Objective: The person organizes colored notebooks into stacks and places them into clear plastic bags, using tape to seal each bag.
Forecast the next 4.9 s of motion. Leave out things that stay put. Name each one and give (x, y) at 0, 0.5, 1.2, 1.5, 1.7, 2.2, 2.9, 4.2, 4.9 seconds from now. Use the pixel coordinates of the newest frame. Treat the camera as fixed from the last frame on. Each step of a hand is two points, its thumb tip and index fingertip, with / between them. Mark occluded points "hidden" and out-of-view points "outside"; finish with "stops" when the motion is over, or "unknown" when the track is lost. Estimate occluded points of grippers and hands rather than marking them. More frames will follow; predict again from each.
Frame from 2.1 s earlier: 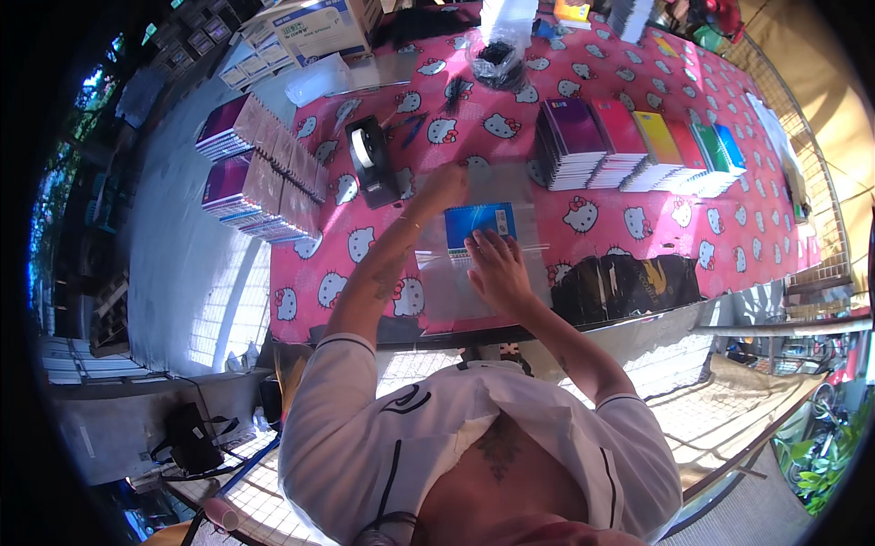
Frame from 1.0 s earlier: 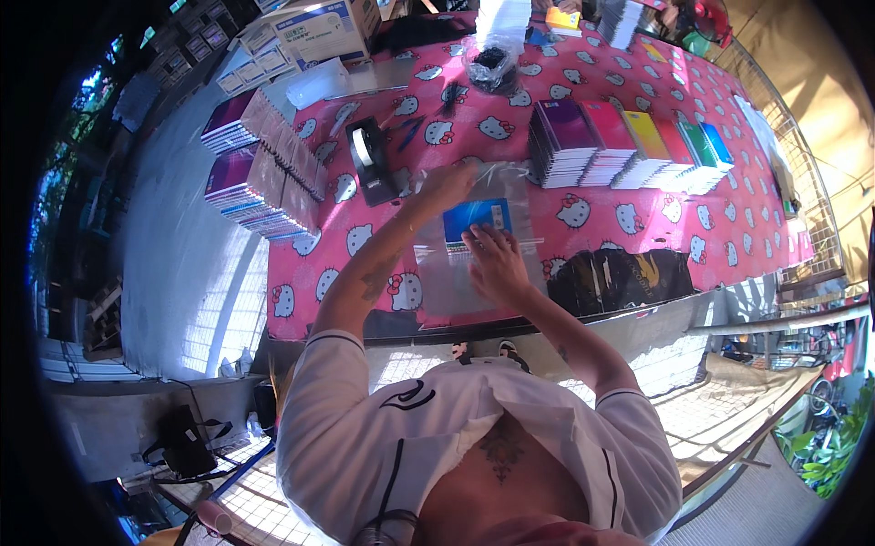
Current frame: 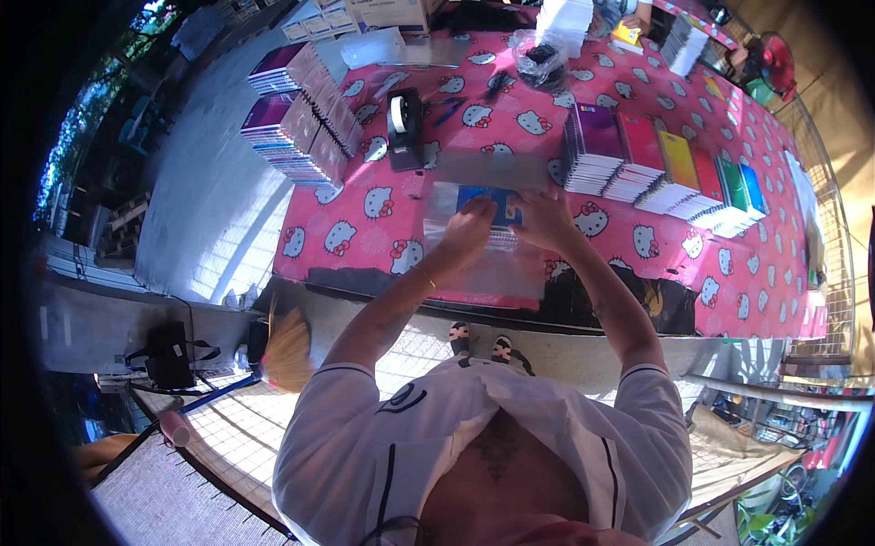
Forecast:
left hand: (485, 222)/(494, 206) (452, 214)/(454, 195) (391, 166)/(389, 164) (484, 202)/(475, 208) (491, 214)/(469, 216) (488, 225)/(489, 205) (398, 144)/(398, 144) (460, 186)/(470, 178) (471, 183)/(478, 176)
right hand: (518, 229)/(515, 197) (505, 237)/(503, 218) (500, 239)/(503, 222) (498, 242)/(500, 225) (496, 244)/(500, 225) (513, 164)/(508, 175) (499, 209)/(498, 193) (505, 187)/(506, 173) (518, 189)/(513, 177)

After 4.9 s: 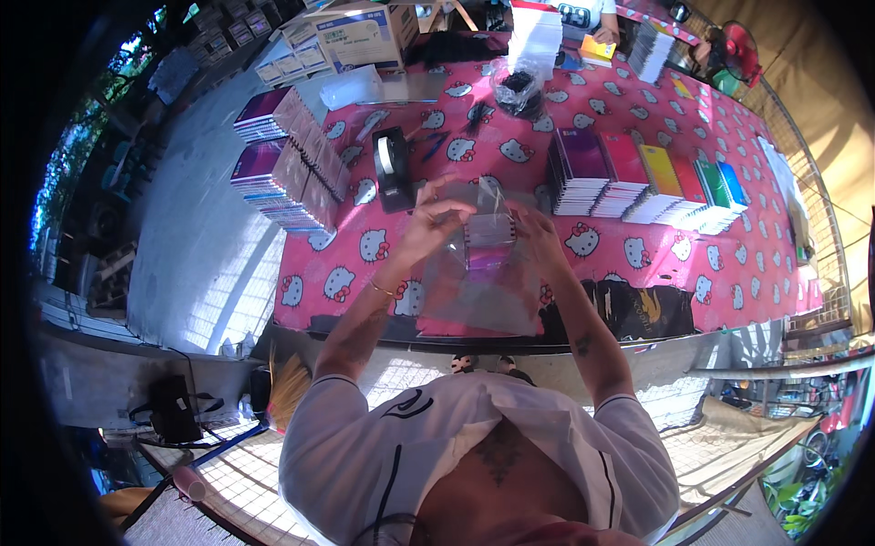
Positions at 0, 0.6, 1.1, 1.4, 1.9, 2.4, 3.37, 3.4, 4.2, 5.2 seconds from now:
clear plastic wrapper: (489, 235) (485, 245) (488, 245) (486, 247) (485, 247) (483, 240) (483, 243) (483, 243) (488, 246) (491, 253)
left hand: (467, 218)/(474, 211) (492, 215)/(473, 174) (478, 240)/(482, 217) (481, 236)/(483, 222) (478, 228)/(474, 213) (395, 183)/(382, 181) (487, 218)/(479, 209) (488, 218)/(479, 212) (496, 224)/(486, 204) (391, 183)/(380, 183)
right hand: (512, 219)/(505, 207) (491, 227)/(487, 198) (496, 249)/(495, 225) (495, 244)/(493, 228) (492, 234)/(491, 211) (492, 221)/(498, 205) (492, 220)/(494, 203) (493, 220)/(495, 203) (510, 211)/(510, 202) (498, 259)/(505, 225)

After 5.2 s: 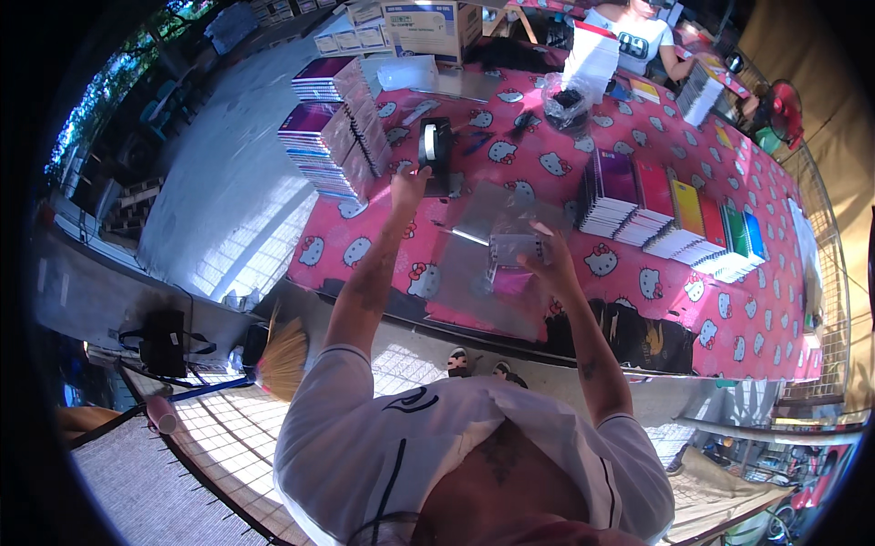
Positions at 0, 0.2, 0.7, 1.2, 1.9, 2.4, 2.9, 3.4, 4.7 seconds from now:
left hand: (431, 170)/(420, 169) (427, 173)/(428, 175) (476, 228)/(482, 221) (498, 235)/(509, 234) (521, 242)/(524, 210) (506, 237)/(506, 222) (503, 261)/(509, 246) (512, 244)/(507, 231) (504, 231)/(506, 231)
right hand: (518, 260)/(531, 229) (511, 257)/(518, 230) (495, 261)/(502, 241) (550, 227)/(553, 213) (512, 292)/(513, 259) (512, 236)/(512, 215) (517, 269)/(522, 237) (520, 252)/(524, 230) (520, 242)/(525, 223)

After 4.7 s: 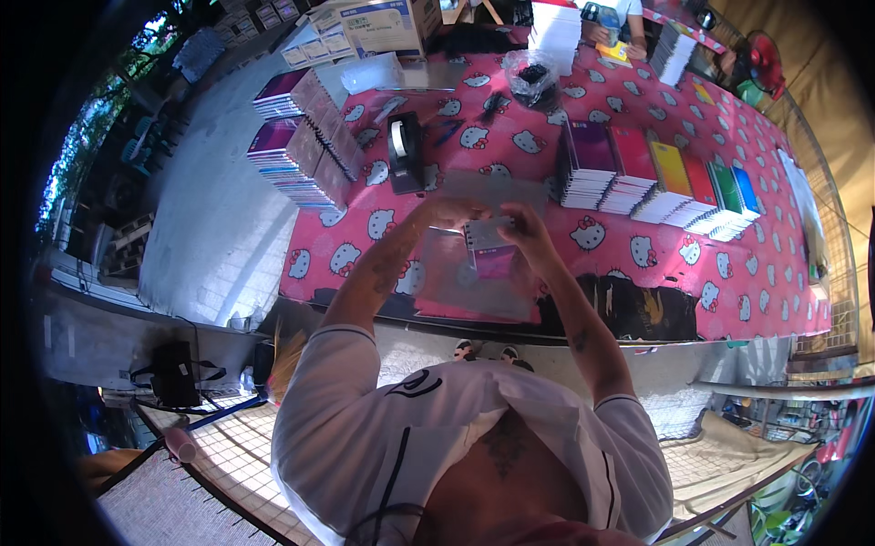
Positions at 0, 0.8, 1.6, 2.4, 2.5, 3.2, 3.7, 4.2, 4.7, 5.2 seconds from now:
stack of spiral notebooks with blue and purple covers: (489, 246) (265, 127) (273, 121) stops
clear plastic wrapper: (489, 246) (267, 126) hidden hidden hidden hidden hidden hidden hidden hidden
blue spiral notebook: (746, 190) (746, 190) (758, 195) (699, 295) (681, 298) (743, 308) (743, 308) hidden hidden hidden
blue spiral notebook: hidden hidden hidden (736, 269) (669, 289) hidden hidden hidden hidden hidden
yellow spiral notebook: (670, 168) (670, 168) (670, 168) (670, 168) (670, 168) (692, 278) (754, 285) (754, 285) hidden hidden
pink spiral notebook: (632, 153) (632, 153) (632, 153) (632, 153) (632, 153) (701, 209) (738, 308) stops
green spiral notebook: (726, 187) (726, 187) (726, 187) (726, 187) (726, 187) (726, 187) (733, 194) (690, 302) stops
red spiral notebook: (699, 180) (699, 180) (699, 180) (699, 180) (699, 180) (699, 180) (700, 180) (662, 287) (667, 299) hidden
yellow spiral notebook: hidden hidden hidden hidden hidden (706, 183) (706, 183) (706, 183) (661, 265) (623, 263)
pink spiral notebook: hidden hidden hidden hidden hidden hidden (634, 162) (634, 162) (657, 200) (632, 282)
purple spiral notebook: (591, 145) (591, 145) (591, 145) (591, 145) (591, 145) (591, 145) (591, 145) (591, 145) (591, 145) (568, 140)
left hand: (486, 218)/(488, 217) (256, 125)/(255, 156) (716, 243)/(725, 218) (746, 240)/(740, 235) (702, 262)/(691, 256) (667, 210)/(661, 198) (698, 203)/(702, 193) (632, 302)/(647, 291) (648, 243)/(660, 230) (565, 157)/(532, 150)
right hand: (501, 226)/(504, 207) (531, 255)/(524, 243) (742, 225)/(751, 201) (679, 285)/(679, 280) (664, 280)/(661, 275) (652, 298)/(648, 288) (724, 226)/(729, 211) (683, 243)/(688, 227) (671, 260)/(671, 245) (662, 269)/(675, 258)

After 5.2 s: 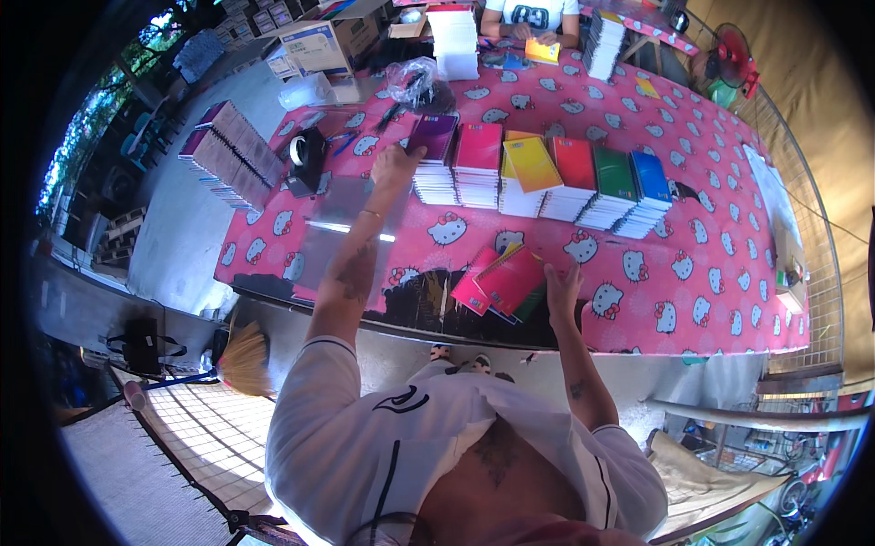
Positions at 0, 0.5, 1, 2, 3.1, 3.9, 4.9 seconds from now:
stack of assorted spiral notebooks: hidden hidden (490, 276) (456, 270) (460, 273) (363, 232) (353, 226)
purple spiral notebook: (431, 138) (505, 282) (486, 274) hidden hidden hidden hidden
left hand: (423, 154)/(397, 150) (507, 250)/(518, 234) (457, 275)/(460, 247) (453, 298)/(450, 246) (457, 300)/(458, 245) (350, 211)/(340, 224) (320, 252)/(323, 244)
right hand: (547, 266)/(568, 255) (538, 268)/(548, 268) (488, 268)/(502, 255) (436, 284)/(480, 247) (445, 286)/(469, 253) (380, 225)/(394, 234) (369, 258)/(371, 250)

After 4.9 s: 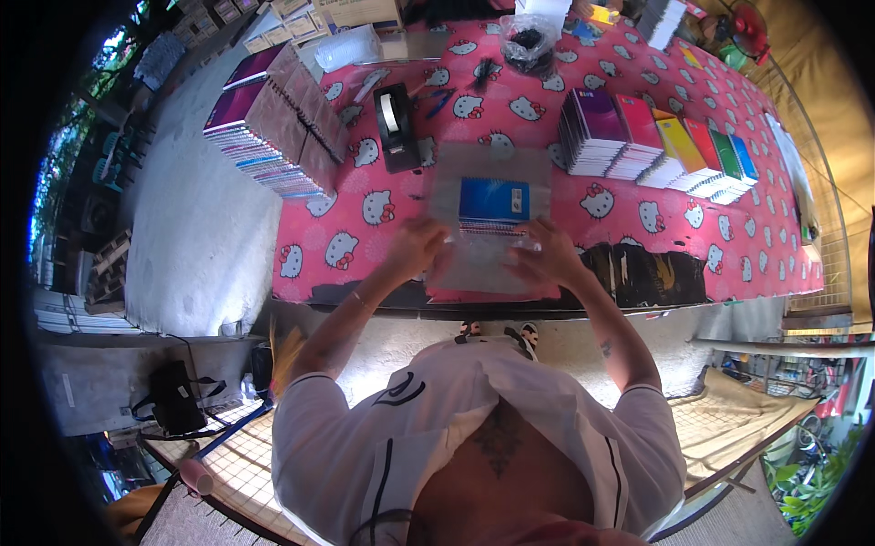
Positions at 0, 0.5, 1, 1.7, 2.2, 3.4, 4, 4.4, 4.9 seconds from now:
clear plastic wrapper: (489, 232) (491, 214) (495, 197) (495, 197) (493, 207) (486, 211) (495, 212) (507, 210) (506, 210)
left hand: (446, 240)/(447, 230) (447, 202)/(448, 205) (482, 161)/(482, 158) (494, 166)/(497, 159) (489, 209)/(493, 205) (389, 162)/(385, 165) (490, 214)/(465, 216) (480, 219)/(479, 202) (388, 146)/(383, 146)
right hand: (524, 241)/(523, 231) (481, 247)/(485, 217) (485, 244)/(484, 216) (491, 243)/(486, 214) (484, 237)/(489, 206) (506, 233)/(505, 212) (499, 234)/(501, 208) (513, 144)/(504, 167) (519, 211)/(518, 194)

